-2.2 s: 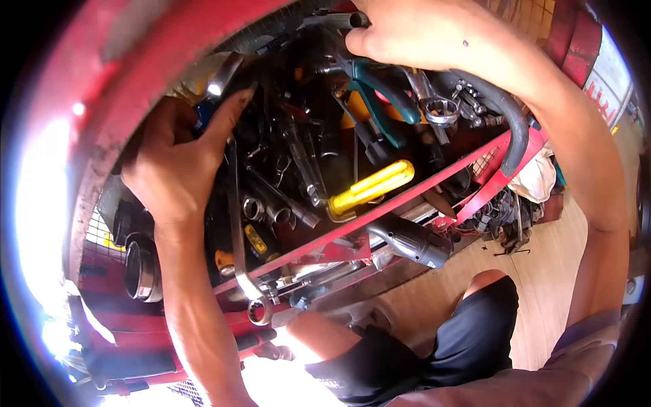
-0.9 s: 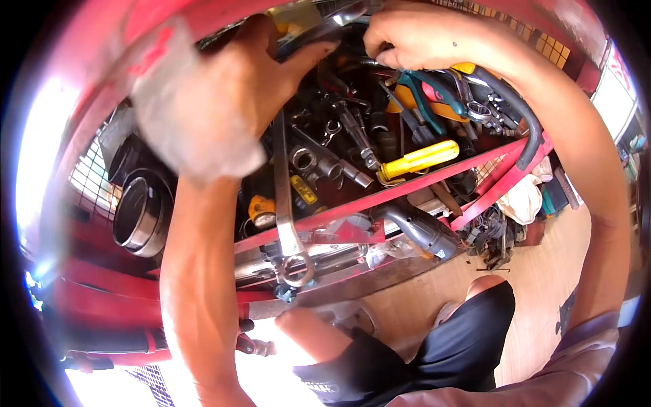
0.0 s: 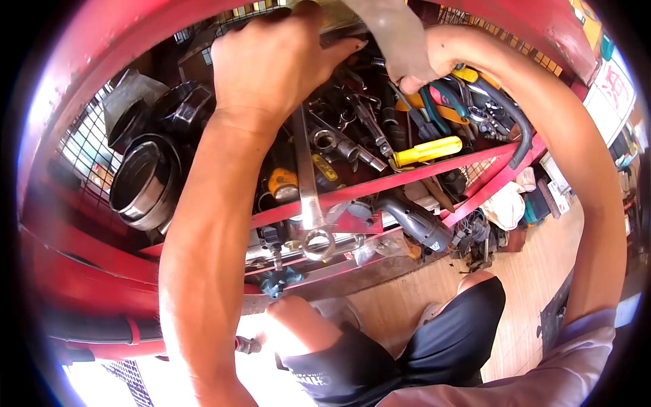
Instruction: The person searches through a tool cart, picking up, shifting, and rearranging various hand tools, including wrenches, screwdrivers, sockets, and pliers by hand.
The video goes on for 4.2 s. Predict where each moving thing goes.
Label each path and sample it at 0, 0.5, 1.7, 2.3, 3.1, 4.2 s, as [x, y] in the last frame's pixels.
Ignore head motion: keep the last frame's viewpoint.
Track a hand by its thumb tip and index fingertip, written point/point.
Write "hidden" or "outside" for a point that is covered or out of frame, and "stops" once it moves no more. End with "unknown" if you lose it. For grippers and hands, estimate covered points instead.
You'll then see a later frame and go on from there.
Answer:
large silver adjustable wrench: [338, 34] [341, 34] [375, 36] [392, 46] [402, 58] [405, 85]
clear plastic bag of yellow parts: [334, 15] [335, 16] [335, 19] [354, 22] [352, 28] [377, 36]
left hand: [339, 41]/[327, 8] [352, 50]/[332, 9] [364, 52]/[317, 31] [373, 63]/[333, 41] [361, 74]/[345, 46] [363, 95]/[368, 60]
right hand: [416, 90]/[406, 85] [405, 85]/[398, 75] [421, 118]/[415, 112] [407, 122]/[411, 108] [480, 140]/[469, 127] [479, 135]/[471, 128]

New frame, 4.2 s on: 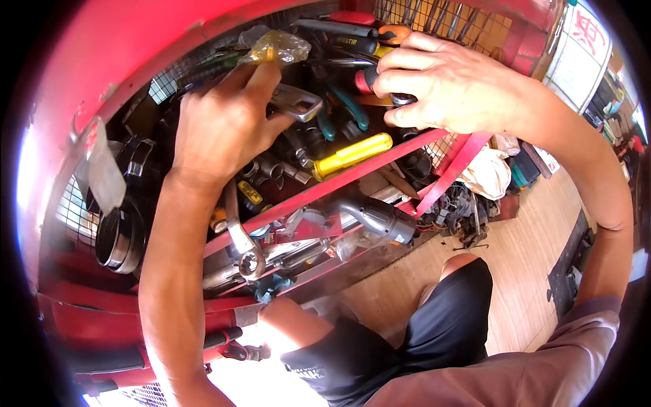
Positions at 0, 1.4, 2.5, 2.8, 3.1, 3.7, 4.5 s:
large silver adjustable wrench: [289, 100] [250, 137] stops
clear plastic bag of yellow parts: [275, 47] [259, 116] [259, 116] [259, 116] [258, 125] hidden hidden
left hand: [277, 110]/[268, 77] [167, 166]/[166, 191] [103, 242]/[124, 253] [100, 241]/[123, 247] [104, 219]/[127, 230] [108, 212]/[126, 229] [112, 209]/[132, 222]
right hand: [415, 119]/[404, 113] [232, 80]/[238, 66] [184, 147]/[202, 126] [216, 81]/[247, 57] [242, 111]/[267, 95] outside [245, 51]/[251, 40]

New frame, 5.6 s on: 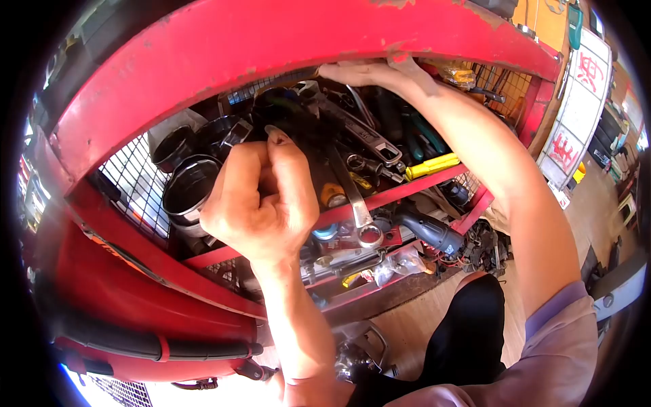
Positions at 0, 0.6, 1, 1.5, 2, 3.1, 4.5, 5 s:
ratchet wrench with black grip: hidden hidden hidden hidden hidden hidden [425, 94] [438, 84]
right hand: [314, 76]/[320, 63] [336, 42]/[339, 34] [349, 35]/[348, 27] [369, 29]/[362, 22] [389, 37]/[377, 27] [404, 126]/[396, 119] [451, 84]/[438, 86] [469, 76]/[452, 74]

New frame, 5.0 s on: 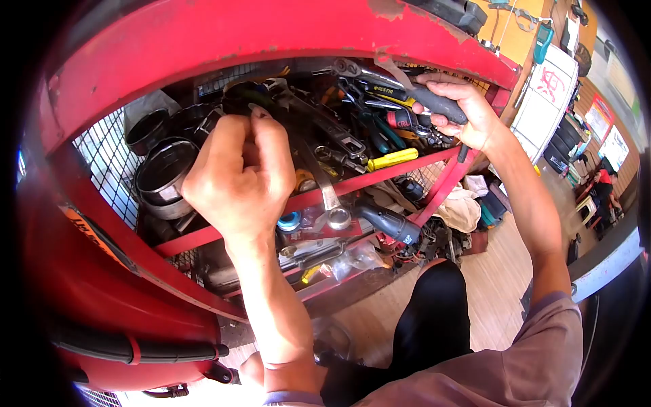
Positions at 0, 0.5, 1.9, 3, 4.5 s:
large silver adjustable wrench: [330, 126] [330, 126] [330, 126] [356, 106] hidden
left hand: [254, 113]/[257, 142] [251, 114]/[255, 143] [266, 112]/[268, 134] [271, 120]/[273, 145] [273, 117]/[270, 139]
right hand: [432, 82]/[416, 80] [404, 65]/[403, 57] [351, 96]/[354, 88] [325, 90]/[337, 98] [415, 98]/[415, 96]

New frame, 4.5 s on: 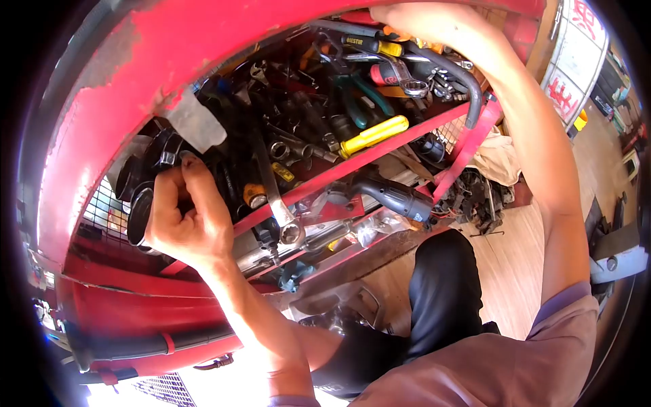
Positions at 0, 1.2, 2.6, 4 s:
left hand: [187, 157]/[196, 176] [180, 159]/[194, 183] [174, 159]/[186, 168] [177, 164]/[191, 188]
right hand: [394, 45]/[399, 40] [308, 97]/[328, 97] [287, 84]/[288, 74] [299, 41]/[298, 44]

